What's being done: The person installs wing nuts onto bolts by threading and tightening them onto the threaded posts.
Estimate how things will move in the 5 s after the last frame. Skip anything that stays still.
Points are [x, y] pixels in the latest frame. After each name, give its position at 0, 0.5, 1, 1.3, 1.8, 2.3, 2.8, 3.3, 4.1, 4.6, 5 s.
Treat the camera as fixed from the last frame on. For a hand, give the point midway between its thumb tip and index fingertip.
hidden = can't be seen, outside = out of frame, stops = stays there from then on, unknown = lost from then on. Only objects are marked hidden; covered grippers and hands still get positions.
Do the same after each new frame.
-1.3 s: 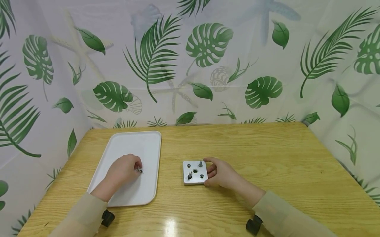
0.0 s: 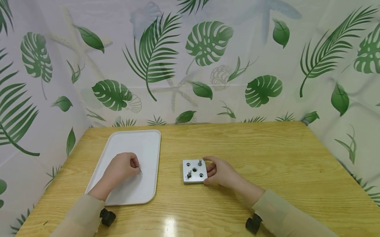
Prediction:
small metal wing nut: [140, 170] [141, 169] [144, 167] [150, 163] [163, 158] [173, 154] [183, 151] [193, 153] [200, 158] stops
left hand: [148, 165] [151, 163] [155, 161] [162, 157] [173, 152] [181, 149] [190, 147] [199, 149] [205, 153] stops

